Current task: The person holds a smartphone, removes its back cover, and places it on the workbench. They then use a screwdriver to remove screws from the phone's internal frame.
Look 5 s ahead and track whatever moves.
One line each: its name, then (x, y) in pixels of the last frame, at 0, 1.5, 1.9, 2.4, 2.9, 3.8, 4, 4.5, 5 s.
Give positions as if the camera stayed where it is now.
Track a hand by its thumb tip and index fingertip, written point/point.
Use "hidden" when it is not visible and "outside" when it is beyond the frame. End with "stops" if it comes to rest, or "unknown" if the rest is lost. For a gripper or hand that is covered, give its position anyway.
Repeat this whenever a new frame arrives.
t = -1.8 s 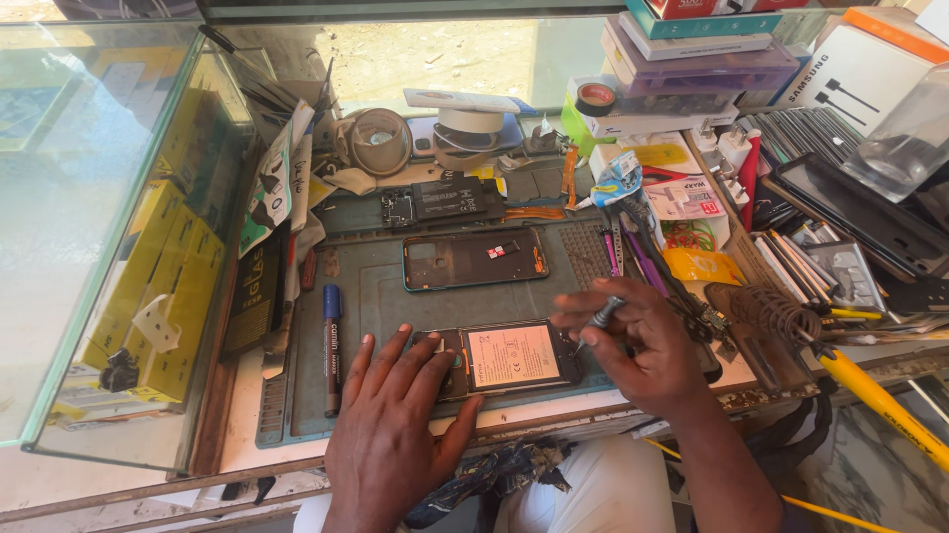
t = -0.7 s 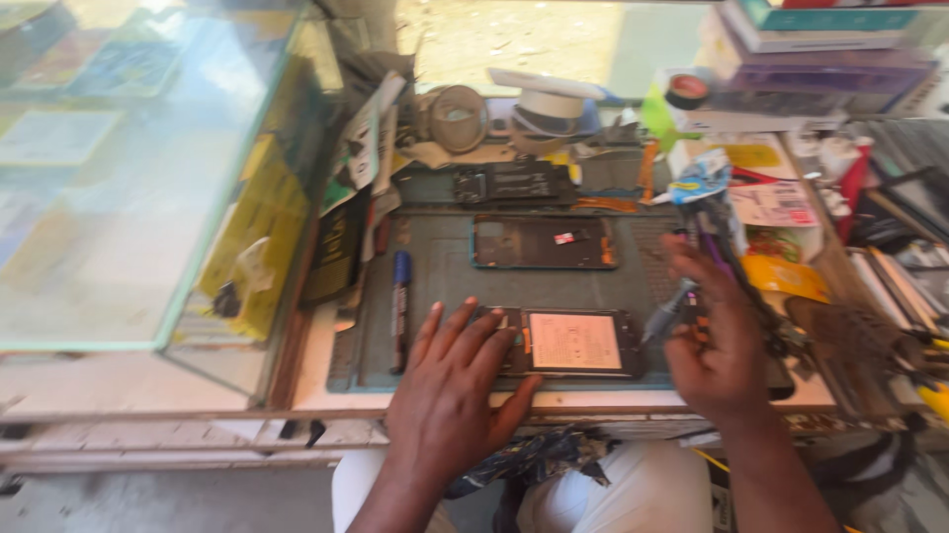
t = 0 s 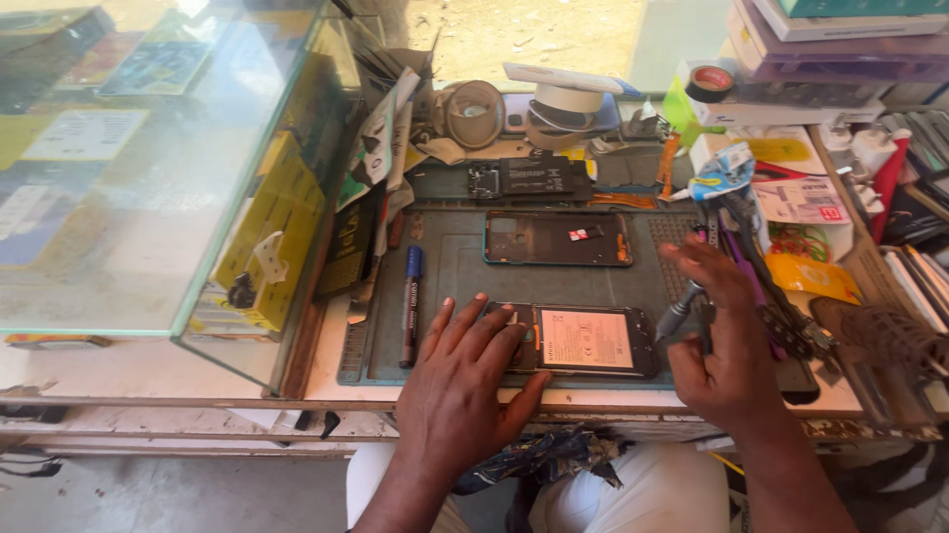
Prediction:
small grey precision screwdriver: (675, 314) (686, 319) (683, 309) (707, 250) (637, 197) (672, 277) (671, 279) (673, 277) (665, 280)
right hand: (685, 334)/(681, 261) (702, 323)/(700, 275) (677, 330)/(700, 262) (691, 274)/(759, 190) (622, 207)/(626, 194) (654, 289)/(693, 223) (649, 293)/(685, 227) (652, 288)/(671, 238) (654, 288)/(669, 232)

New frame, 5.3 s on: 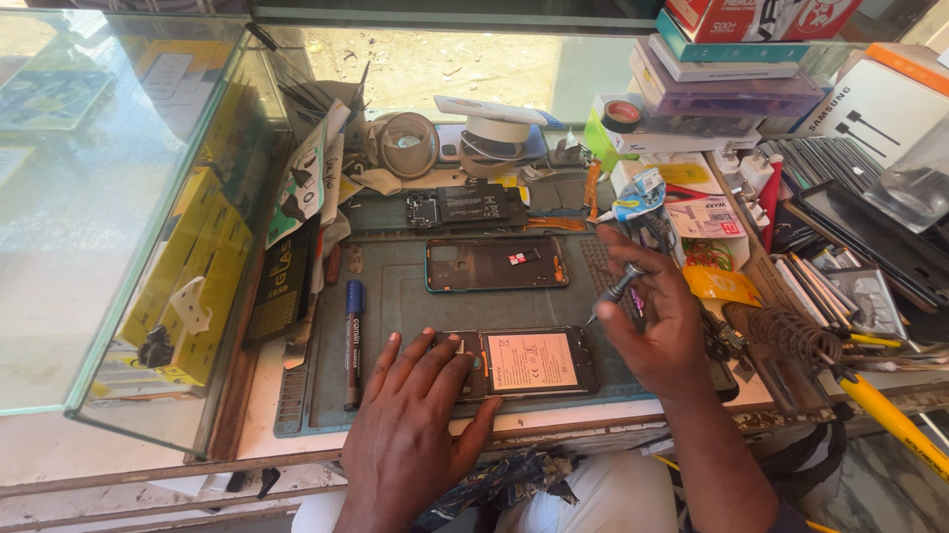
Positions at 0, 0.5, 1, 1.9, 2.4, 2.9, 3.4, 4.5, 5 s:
small grey precision screwdriver: (612, 293) (605, 298) (606, 297) (610, 294) (616, 291) (610, 288) (602, 224) (584, 218) (608, 289)
right hand: (609, 303)/(613, 251) (610, 303)/(608, 246) (615, 310)/(608, 247) (618, 307)/(611, 247) (604, 307)/(618, 238) (605, 305)/(618, 230) (587, 243)/(595, 200) (570, 226)/(580, 213) (590, 299)/(622, 234)

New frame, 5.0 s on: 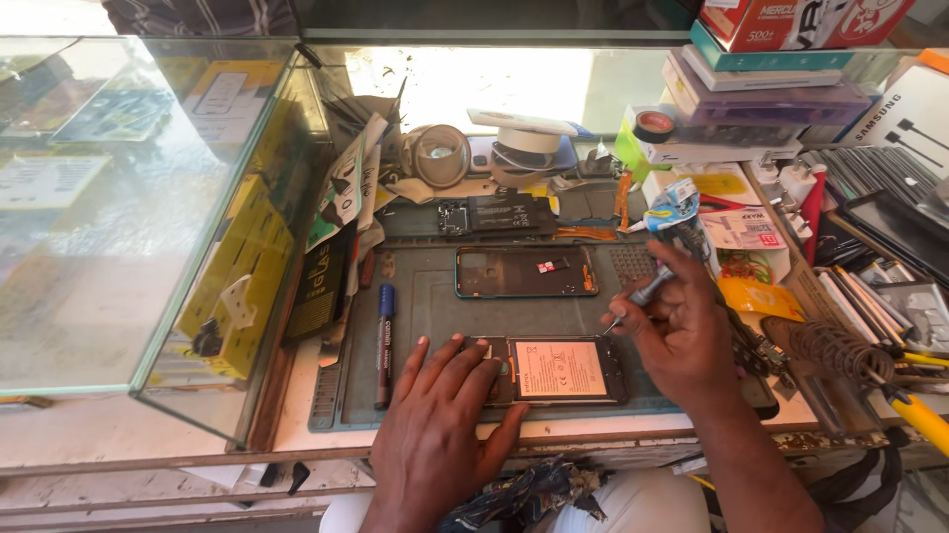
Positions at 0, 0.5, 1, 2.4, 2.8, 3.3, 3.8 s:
right hand: (619, 309)/(652, 244) (596, 320)/(629, 266) (599, 316)/(631, 268) (637, 321)/(627, 256) (629, 313)/(632, 251) (638, 314)/(632, 248) (636, 307)/(629, 244)

